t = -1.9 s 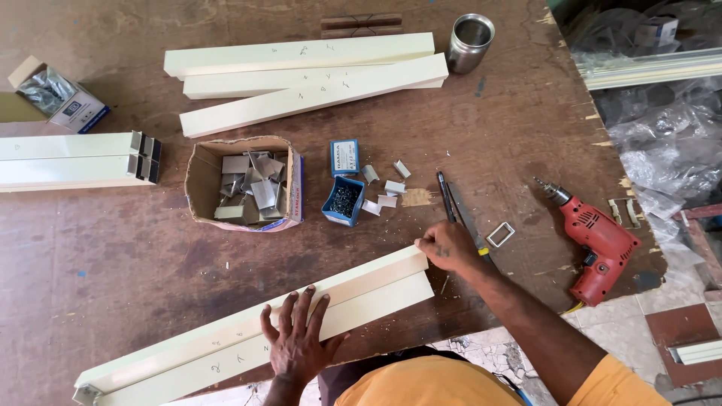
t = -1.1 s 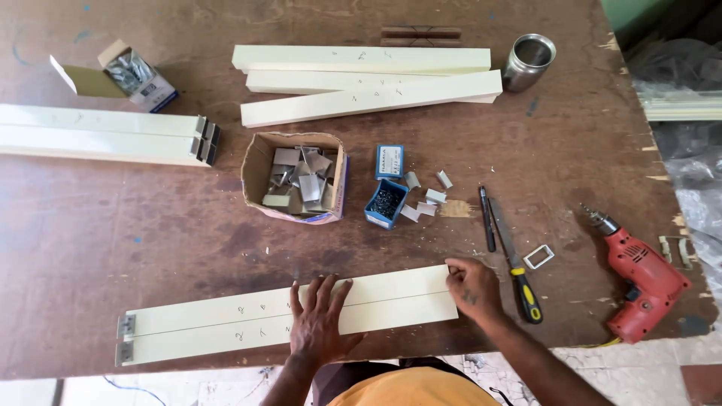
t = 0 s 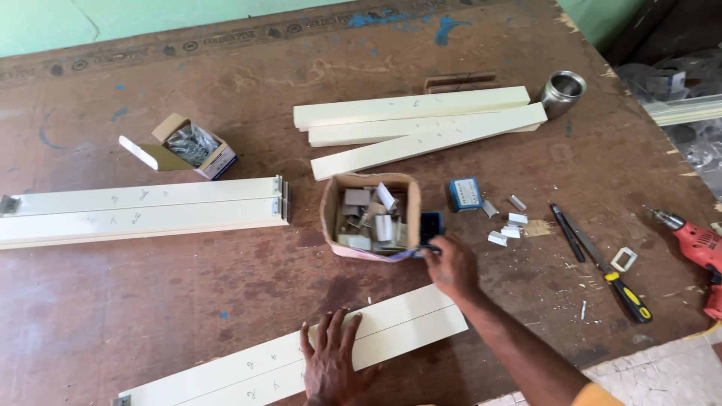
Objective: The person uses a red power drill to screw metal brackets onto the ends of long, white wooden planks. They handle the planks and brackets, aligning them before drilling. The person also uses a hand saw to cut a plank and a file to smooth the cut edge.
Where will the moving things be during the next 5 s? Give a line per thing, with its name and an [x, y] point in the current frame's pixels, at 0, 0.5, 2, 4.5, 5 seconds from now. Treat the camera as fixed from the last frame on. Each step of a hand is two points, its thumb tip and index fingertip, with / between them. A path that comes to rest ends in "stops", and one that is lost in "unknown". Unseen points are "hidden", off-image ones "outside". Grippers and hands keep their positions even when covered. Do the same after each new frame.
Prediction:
red power drill: [702, 248] [702, 248] [702, 248] outside outside
open cardboard box of metal brackets: [371, 217] [322, 210] stops
small open blue box of screws: [430, 229] [404, 233] stops
left hand: [379, 366]/[354, 314] [378, 368]/[356, 314] [403, 282]/[403, 275] [433, 301]/[434, 299] [435, 300]/[443, 315]
right hand: [421, 249]/[431, 245] [413, 249]/[419, 245] [565, 311]/[566, 310] outside/[577, 391] unknown

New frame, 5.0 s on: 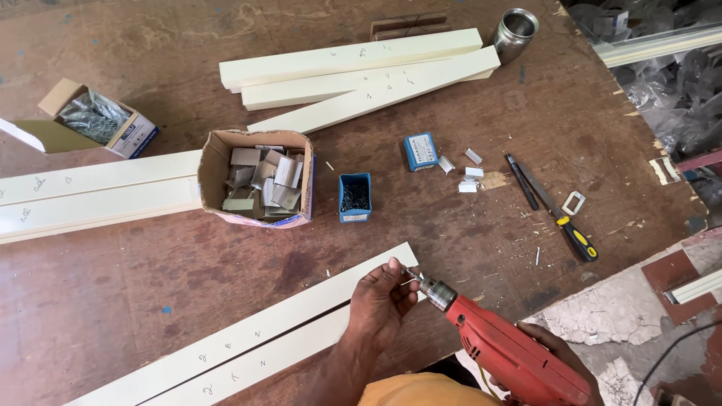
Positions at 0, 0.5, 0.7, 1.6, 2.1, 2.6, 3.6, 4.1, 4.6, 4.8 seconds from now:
red power drill: [517, 357] [509, 362] [519, 357] [549, 341] [563, 328] [563, 326] [495, 318] [495, 308] [485, 304] [481, 303]
small metal angle bracket: hidden hidden hidden [417, 285] [420, 287] [420, 287] [428, 281] stops
left hand: [391, 259]/[402, 273] [398, 267]/[406, 279] [401, 271]/[411, 275] [417, 298]/[405, 276] [417, 299]/[406, 279] [417, 300]/[406, 279] [435, 295]/[422, 274] [438, 291]/[427, 274] stops

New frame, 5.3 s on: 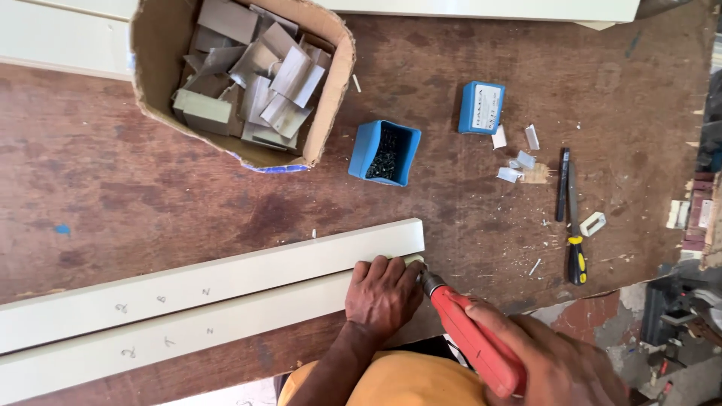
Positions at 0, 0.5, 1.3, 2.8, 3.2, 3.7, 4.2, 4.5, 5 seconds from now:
red power drill: [474, 336] [523, 344] [489, 358] [522, 374] [517, 385] [503, 365] [491, 347] [549, 372] [533, 364]
small metal angle bracket: [427, 276] [432, 278] [481, 292] [495, 297] stops
left hand: [419, 287]/[418, 262] [423, 286]/[417, 262] [416, 285]/[408, 263] [399, 259]/[401, 244] [407, 252]/[409, 254] [392, 253]/[396, 255] [397, 260]/[400, 239] [449, 290]/[442, 250] [454, 292]/[452, 257]
right hand: [496, 377]/[475, 298] [532, 394]/[536, 312] [491, 402]/[499, 345] outside/[533, 357] outside/[528, 365] unknown

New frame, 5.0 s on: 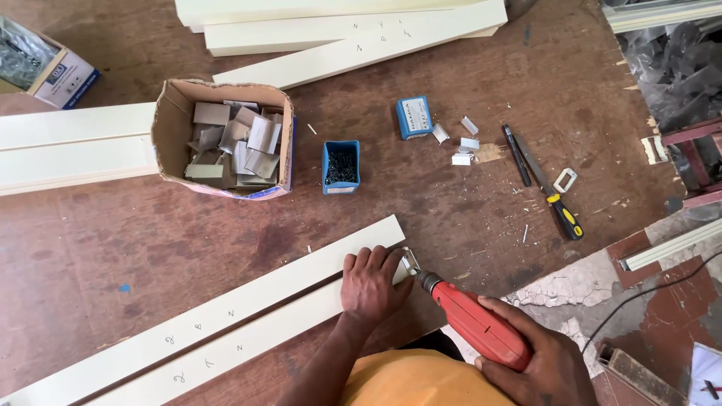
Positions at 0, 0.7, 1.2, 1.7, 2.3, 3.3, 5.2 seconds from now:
red power drill: [477, 323] [458, 324] [455, 322] [454, 321] [437, 299] [482, 337] hidden
left hand: [411, 280]/[401, 250] [413, 279]/[403, 252] [411, 277]/[402, 251] [411, 276]/[404, 251] [408, 276]/[400, 249] [363, 251]/[366, 228] [451, 151]/[454, 130]
right hand: [479, 360]/[487, 298] [477, 367]/[461, 288] [472, 359]/[455, 289] [475, 343]/[452, 295] [451, 337]/[435, 270] [489, 379]/[495, 314] unknown

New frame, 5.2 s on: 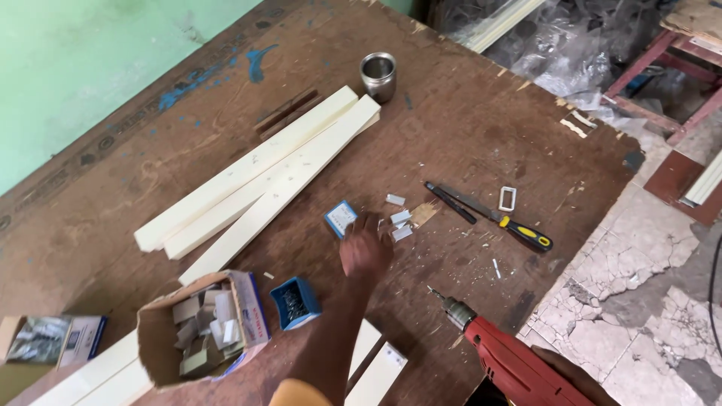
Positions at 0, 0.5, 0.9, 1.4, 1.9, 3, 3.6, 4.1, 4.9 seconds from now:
red power drill: hidden [534, 383] [507, 397] outside [518, 405] [511, 405] [506, 404] [503, 405] [425, 373]
small metal angle bracket: [403, 232] [392, 252] [369, 347] [368, 338] [370, 339] [370, 338] [369, 338] [368, 339] [362, 335]
left hand: [386, 234]/[380, 216] [384, 255]/[385, 244] [356, 339]/[367, 330] [375, 351]/[354, 334] [372, 352]/[356, 337] [372, 350]/[355, 337] [370, 352]/[355, 337] [369, 353]/[354, 338] [377, 348]/[360, 330]

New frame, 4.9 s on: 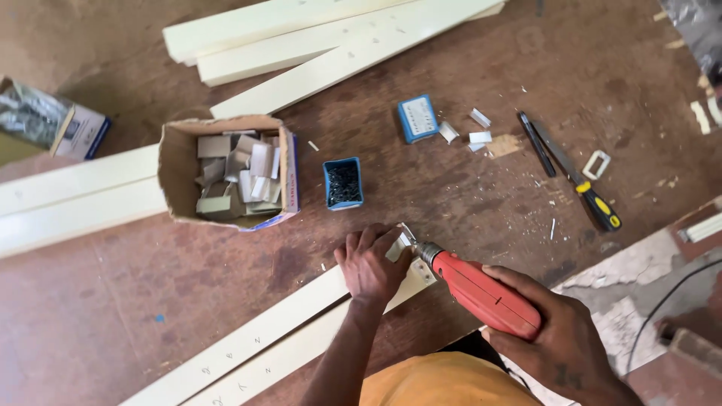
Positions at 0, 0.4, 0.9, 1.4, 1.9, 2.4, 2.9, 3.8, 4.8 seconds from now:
red power drill: [483, 293] [469, 279] [461, 262] [472, 269] [463, 273] [461, 269] [524, 317] [523, 307] [514, 334]
left hand: [411, 252]/[398, 230] [414, 250]/[402, 229] [413, 250]/[403, 228] [412, 244]/[404, 222] [410, 239]/[401, 222] [413, 245]/[404, 229] [414, 251]/[398, 234] [334, 196]/[325, 189] [374, 244]/[384, 243]
right hand: [485, 331]/[493, 267] [472, 314]/[479, 250] [470, 299]/[456, 230] [508, 315]/[463, 227] [485, 303]/[447, 230] [494, 304]/[453, 236] [529, 350]/[528, 284] [526, 341]/[515, 277] [524, 378]/[526, 306]

